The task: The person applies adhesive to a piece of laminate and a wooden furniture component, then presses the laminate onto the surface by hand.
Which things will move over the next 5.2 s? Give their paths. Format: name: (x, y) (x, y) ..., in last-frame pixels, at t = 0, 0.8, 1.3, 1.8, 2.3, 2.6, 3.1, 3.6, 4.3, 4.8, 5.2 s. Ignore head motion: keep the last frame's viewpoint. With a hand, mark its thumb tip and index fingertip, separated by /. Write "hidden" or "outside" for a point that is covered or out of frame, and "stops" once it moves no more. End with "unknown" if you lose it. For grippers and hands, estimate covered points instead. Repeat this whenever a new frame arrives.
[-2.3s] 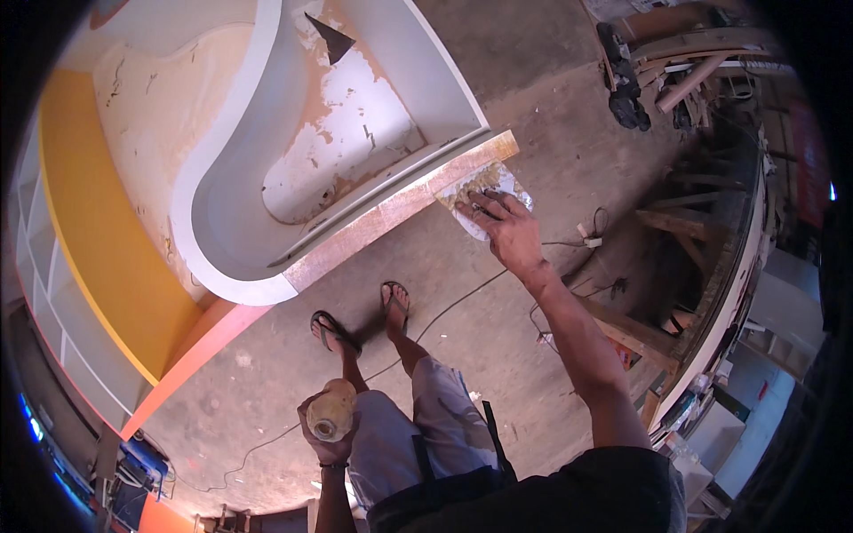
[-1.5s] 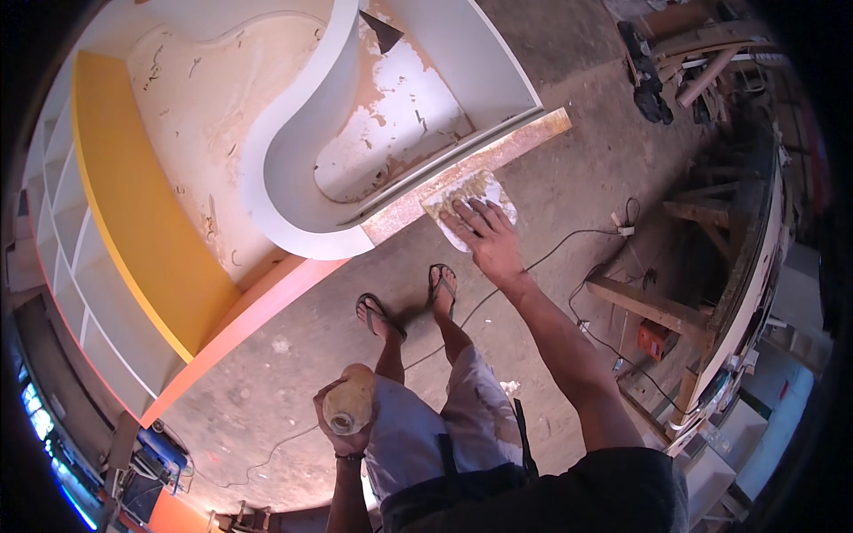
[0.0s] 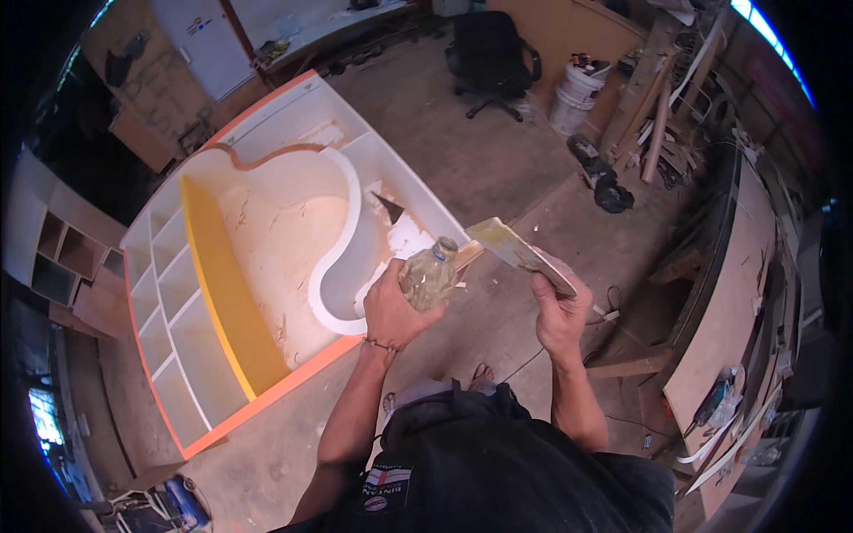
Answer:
plastic bottle of yellowish glue: (428, 276) (654, 187) (676, 153) (716, 170) (761, 217) (777, 237) (771, 241) (768, 243) (776, 238) stops
white glue-stained spreader card: (520, 256) (690, 194) (705, 155) (750, 156) (797, 195) (788, 227) (779, 223) stops
long white laminate sheet with dark glued back: hidden (764, 335) (764, 335) (764, 335) (764, 335) (764, 335) (764, 335) (766, 334) (807, 323) (808, 304) (795, 315)
left hand: (443, 301)/(412, 271) (607, 234)/(592, 204) (643, 203)/(638, 181) (686, 212)/(686, 196) (744, 241)/(751, 228) (757, 256)/(763, 249) (755, 241)/(751, 234) (750, 243)/(750, 232) (742, 255)/(743, 245) (798, 291)/(798, 306) (793, 313)/(787, 331)
right hand: (532, 276)/(532, 254) (652, 240)/(652, 221) (689, 218)/(686, 194) (740, 207)/(741, 188) (756, 225)/(767, 209) (778, 259)/(787, 259) (744, 356)/(732, 360) (743, 364)/(740, 363) (789, 352)/(790, 352) (766, 307)/(771, 317) (723, 272)/(723, 285)

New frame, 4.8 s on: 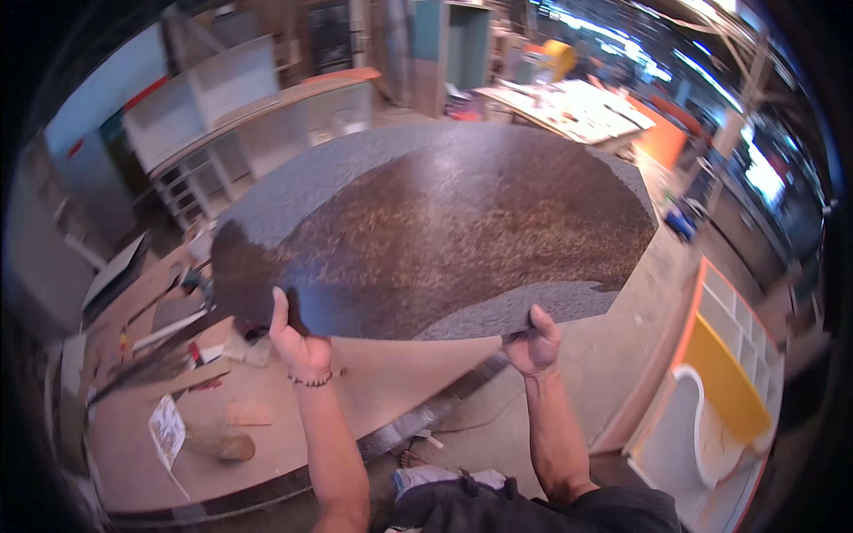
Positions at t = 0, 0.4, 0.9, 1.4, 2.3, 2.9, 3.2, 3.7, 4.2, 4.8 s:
long white laminate sheet with dark glued back: (440, 229) (480, 248) (462, 52) (531, 122) (616, 248) outside hidden hidden hidden hidden
left hand: (268, 292)/(281, 269) (352, 266)/(376, 254) (391, 133)/(440, 150) (476, 168)/(515, 201) (598, 215)/(612, 204) (604, 175)/(599, 159) (624, 120)/(611, 109) (643, 66)/(620, 58) (677, 86)/(650, 69) (758, 78)/(735, 55)
right hand: (539, 307)/(522, 292) (573, 386)/(561, 375) (548, 239)/(631, 257) (468, 308)/(555, 350) (477, 186)/(480, 208) (351, 26)/(313, 28) outside unknown

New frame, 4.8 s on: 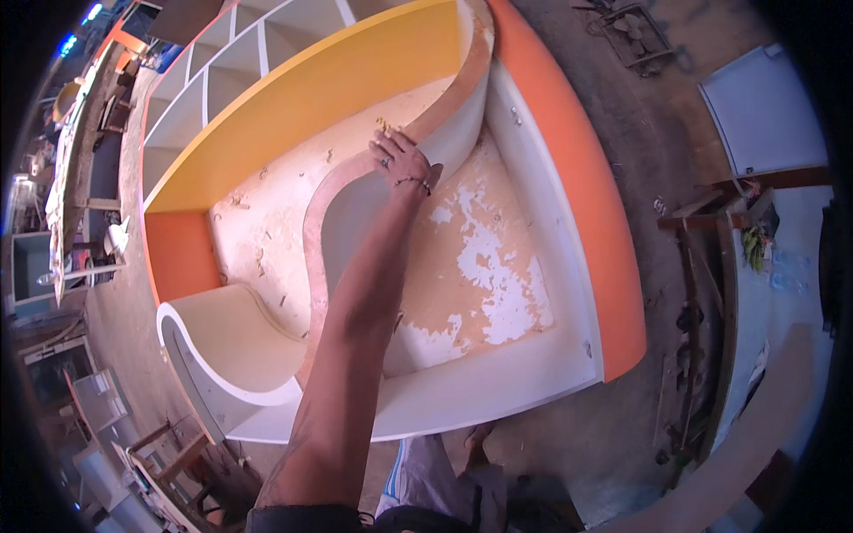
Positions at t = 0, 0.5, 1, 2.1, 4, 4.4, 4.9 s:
long white laminate sheet with dark glued back: (746, 446) (742, 435) (744, 392) (785, 338) (683, 288) (684, 281) (739, 235)
left hand: (439, 166)/(391, 127) (505, 150)/(483, 102) (551, 230)/(541, 217) (595, 420)/(592, 409) (615, 355)/(610, 342) (607, 347)/(599, 340) (602, 329)/(585, 311)
right hand: outside outside (674, 500)/(682, 501) unknown

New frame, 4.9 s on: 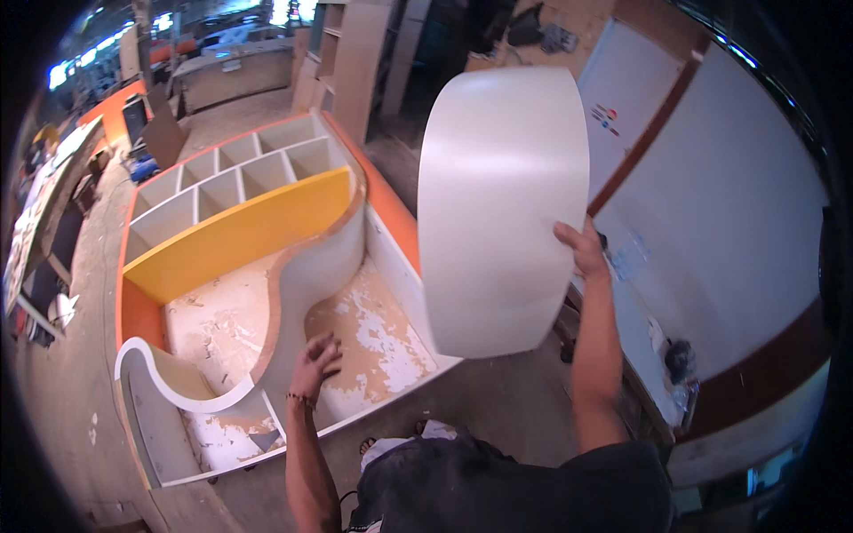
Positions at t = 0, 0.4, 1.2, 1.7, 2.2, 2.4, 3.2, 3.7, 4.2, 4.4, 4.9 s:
long white laminate sheet with dark glued back: (503, 207) (406, 169) (404, 239) (529, 107) (460, 156) (380, 211) (456, 305) (400, 253) (307, 265) (297, 268) (310, 272)
left hand: (337, 345)/(335, 335) (255, 236)/(297, 192) (350, 284)/(338, 268) (487, 120)/(475, 106) (431, 188)/(412, 174) (366, 266)/(357, 250) (352, 452)/(353, 445) (342, 415)/(337, 413) (287, 384)/(287, 387) stops
right hand: (561, 226)/(558, 204) (574, 258)/(563, 236) (542, 255)/(537, 242) (602, 264)/(592, 262) (545, 249)/(520, 236) (517, 239)/(503, 237) (528, 237)/(518, 239) (454, 184)/(453, 184) (360, 152)/(361, 148) (347, 153)/(347, 149) (372, 161)/(375, 160)

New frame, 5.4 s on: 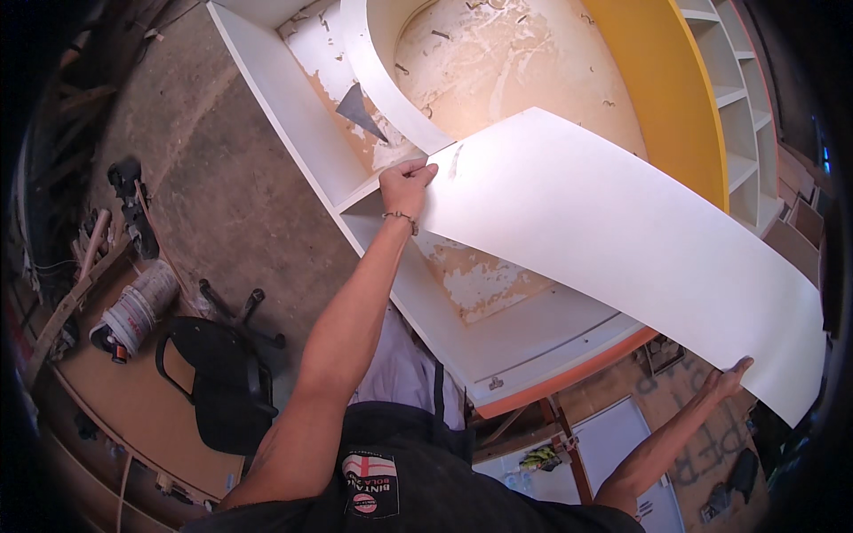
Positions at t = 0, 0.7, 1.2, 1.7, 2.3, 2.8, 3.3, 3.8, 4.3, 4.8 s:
left hand: (437, 167)/(426, 162) (437, 167)/(426, 162) (438, 166)/(427, 163) (438, 165)/(428, 164) (437, 157)/(430, 166) (442, 151)/(431, 171) (390, 126)/(391, 154) (441, 164)/(431, 165) (441, 162)/(432, 167) (434, 155)/(425, 169)
right hand: (749, 357)/(745, 353) (746, 356)/(742, 351) (748, 345)/(745, 339) (744, 341)/(745, 336) (742, 338)/(738, 333) (739, 337)/(737, 331) (740, 340)/(738, 335) (740, 343)/(735, 338) stops

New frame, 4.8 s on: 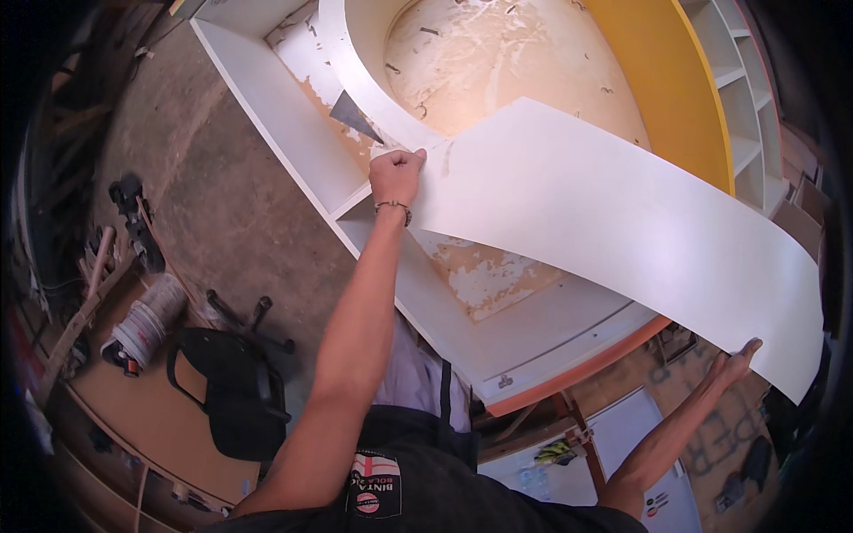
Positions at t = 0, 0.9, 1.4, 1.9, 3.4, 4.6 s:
long white laminate sheet with dark glued back: (634, 217) (638, 218) (635, 216) (638, 219) (669, 248) (675, 236)
left hand: (424, 153)/(415, 167) (447, 151)/(442, 140) (428, 161)/(418, 164) (463, 158)/(445, 126) (536, 171)/(538, 129) (548, 168)/(544, 123)
right hand: (757, 339)/(750, 331) (754, 338)/(748, 332) (755, 341)/(750, 330) (755, 340)/(745, 332) (720, 306)/(723, 299) (716, 291)/(716, 283)

